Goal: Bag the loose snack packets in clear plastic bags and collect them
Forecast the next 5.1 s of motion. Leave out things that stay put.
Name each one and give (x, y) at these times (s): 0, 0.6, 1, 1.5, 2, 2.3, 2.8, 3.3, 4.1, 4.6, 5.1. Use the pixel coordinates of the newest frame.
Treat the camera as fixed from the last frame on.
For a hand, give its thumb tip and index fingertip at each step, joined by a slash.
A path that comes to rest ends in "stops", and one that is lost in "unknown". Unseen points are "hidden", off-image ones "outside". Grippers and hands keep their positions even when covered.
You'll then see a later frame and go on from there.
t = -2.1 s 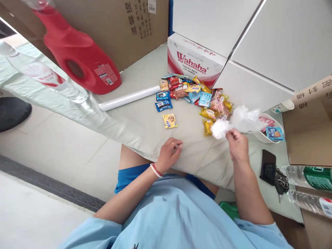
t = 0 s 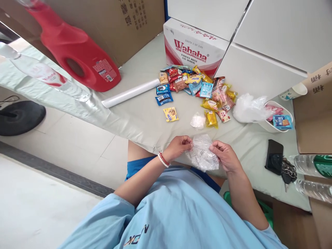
clear plastic bag: (203, 154) (198, 159) (202, 150) (198, 149) (189, 143) (197, 145) (182, 135) (188, 147) (192, 150) (189, 147) (184, 145)
pale yellow snack packet: (171, 114) (171, 114) (171, 114) (171, 114) (171, 114) (171, 114) (171, 114) (171, 114) (171, 114) (171, 114) (169, 104)
left hand: (196, 146)/(193, 146) (198, 142)/(193, 146) (179, 135)/(177, 140) (174, 131)/(186, 136) (169, 133)/(167, 136) (183, 144)/(181, 145) (181, 144)/(175, 136) (165, 129)/(161, 122) (177, 150)/(184, 142) (174, 148)/(178, 137) (174, 149)/(178, 139)
right hand: (209, 146)/(211, 149) (196, 148)/(197, 145) (232, 140)/(234, 139) (179, 151)/(180, 152) (213, 158)/(214, 161) (202, 151)/(207, 139) (187, 143)/(184, 143) (213, 153)/(212, 155) (195, 123)/(193, 116) (198, 111)/(199, 111) (170, 106)/(170, 96)

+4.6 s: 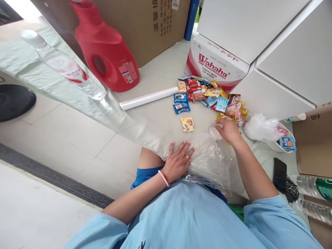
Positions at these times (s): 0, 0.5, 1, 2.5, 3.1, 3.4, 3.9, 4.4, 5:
clear plastic bag: (209, 160) (203, 157) (203, 156) (210, 163) (209, 160) (209, 155) (209, 150) (204, 151) (203, 151)
pale yellow snack packet: (187, 124) (189, 114) (184, 108) (211, 148) (202, 151) (203, 155) stops
dark blue snack packet: (182, 108) (182, 108) (182, 110) (201, 152) (196, 148) (202, 148) (202, 148) (202, 148) (199, 146)
left hand: (190, 159)/(195, 149) (191, 160)/(195, 150) (191, 160)/(195, 150) (191, 157)/(196, 148) (178, 158)/(189, 148) (165, 171)/(187, 164) (185, 147)/(182, 150) (183, 140)/(180, 126) (190, 138)/(186, 140)
right hand: (216, 124)/(215, 124) (189, 116)/(189, 106) (188, 113)/(185, 104) (207, 154)/(207, 143) (205, 147)/(200, 145) (217, 170)/(217, 149) (226, 161)/(222, 161) (203, 136)/(202, 123) (205, 143)/(202, 143)

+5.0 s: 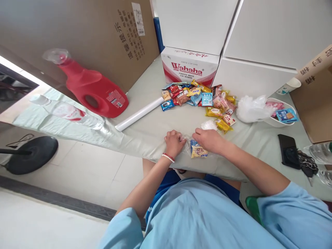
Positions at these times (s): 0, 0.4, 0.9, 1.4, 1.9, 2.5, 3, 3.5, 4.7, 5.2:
clear plastic bag: (196, 147) (199, 150) (213, 155) (208, 155) (200, 149) (206, 149) (277, 134) (273, 106) (273, 105) (272, 103)
pale yellow snack packet: (199, 151) (193, 153) (204, 151) (200, 152) (195, 149) (235, 144) (269, 140) hidden hidden hidden
dark blue snack packet: (195, 145) (197, 146) (203, 145) (200, 146) (198, 145) (204, 148) (275, 133) (272, 106) (273, 105) (271, 103)
left hand: (185, 139)/(181, 142) (178, 145)/(174, 146) (201, 155)/(208, 153) (199, 155)/(205, 151) (204, 162)/(210, 156) (209, 161)/(215, 160) (194, 154)/(198, 154) (191, 154)/(196, 152) stops
right hand: (197, 139)/(196, 140) (195, 158)/(190, 156) (222, 144)/(216, 144) (214, 158)/(213, 159) (209, 151)/(205, 150) (217, 146)/(207, 150) (284, 134)/(286, 128) (281, 103)/(284, 102) (272, 101)/(277, 101) (270, 105)/(274, 103)

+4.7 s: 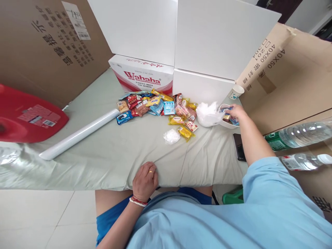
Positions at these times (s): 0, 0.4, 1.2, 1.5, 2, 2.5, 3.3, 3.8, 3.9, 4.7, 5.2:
clear plastic bag: (172, 137) (172, 137) (170, 137) (169, 149) (164, 165) (163, 174) (153, 181) (156, 178) (156, 176) (169, 174) (169, 186)
left hand: (153, 170)/(158, 167) (154, 170)/(158, 167) (151, 172)/(157, 169) (161, 162)/(158, 155) (162, 163)/(162, 165) (149, 174)/(149, 174) (152, 188)/(155, 189) (139, 185)/(141, 188) (137, 183)/(138, 186) (132, 184)/(134, 183) (161, 195)/(163, 197)
right hand: (225, 106)/(229, 106) (225, 109)/(228, 108) (175, 132)/(172, 133) (171, 147)/(172, 146) (168, 163)/(171, 162) (173, 161)/(177, 160) (155, 202)/(148, 204) (163, 176)/(169, 176) (167, 177)/(172, 177) (196, 172)/(199, 173) (178, 174)/(172, 170)

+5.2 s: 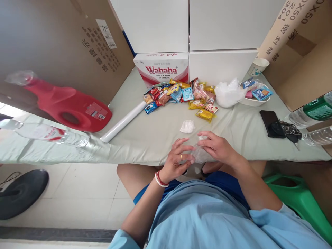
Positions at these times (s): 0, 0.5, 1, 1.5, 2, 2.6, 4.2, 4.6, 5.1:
clear plastic bag: (199, 155) (212, 147) (205, 159) (203, 143) (203, 145) (203, 147) (200, 147) (201, 148) (190, 152)
left hand: (193, 160)/(195, 162) (186, 148)/(193, 148) (187, 153)/(181, 159) (175, 150)/(177, 145) (175, 150)/(177, 145) (175, 150)/(177, 146) (175, 151)/(177, 146) (175, 151)/(177, 146) (170, 149)/(173, 143)
right hand: (206, 144)/(200, 141) (218, 175)/(211, 174) (211, 144)/(208, 141) (253, 123)/(263, 115) (261, 120)/(277, 119) (261, 121)/(278, 121) (260, 122)/(276, 123) (260, 123)/(276, 125) (186, 155)/(181, 150)

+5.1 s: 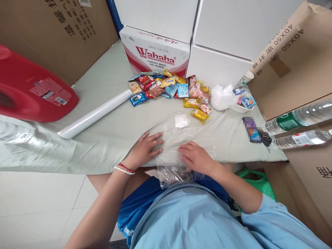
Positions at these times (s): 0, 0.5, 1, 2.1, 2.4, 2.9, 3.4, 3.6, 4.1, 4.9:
clear plastic bag: (184, 154) (177, 149) (177, 150) (174, 146) (174, 150) (175, 152) (173, 153) (174, 155) (176, 159) (172, 154)
folded clear plastic bag: (182, 121) (182, 121) (181, 121) hidden hidden (212, 112) stops
light blue snack packet: (171, 90) (171, 90) (171, 90) (175, 90) (176, 118) (170, 141) (170, 141) (170, 141) (168, 143) (172, 147)
blue Oreo packet: (138, 100) (138, 100) (138, 100) (138, 100) (138, 100) (138, 100) (161, 115) (175, 137) (173, 141) (172, 146)
left hand: (161, 150)/(164, 143) (161, 138)/(166, 136) (161, 143)/(162, 131) (161, 142)/(161, 131) (162, 143)/(161, 131) (162, 143)/(161, 131) (161, 143)/(161, 131) (161, 143)/(161, 131) (164, 146)/(163, 134) (147, 149)/(155, 136)
right hand: (181, 157)/(175, 152) (158, 156)/(151, 142) (185, 118)/(186, 114) (175, 92)/(177, 87) (184, 122)/(175, 112) (159, 109)/(152, 105) (161, 111)/(158, 108) (178, 133)/(176, 131) (173, 147)/(165, 137) (186, 172)/(178, 146)

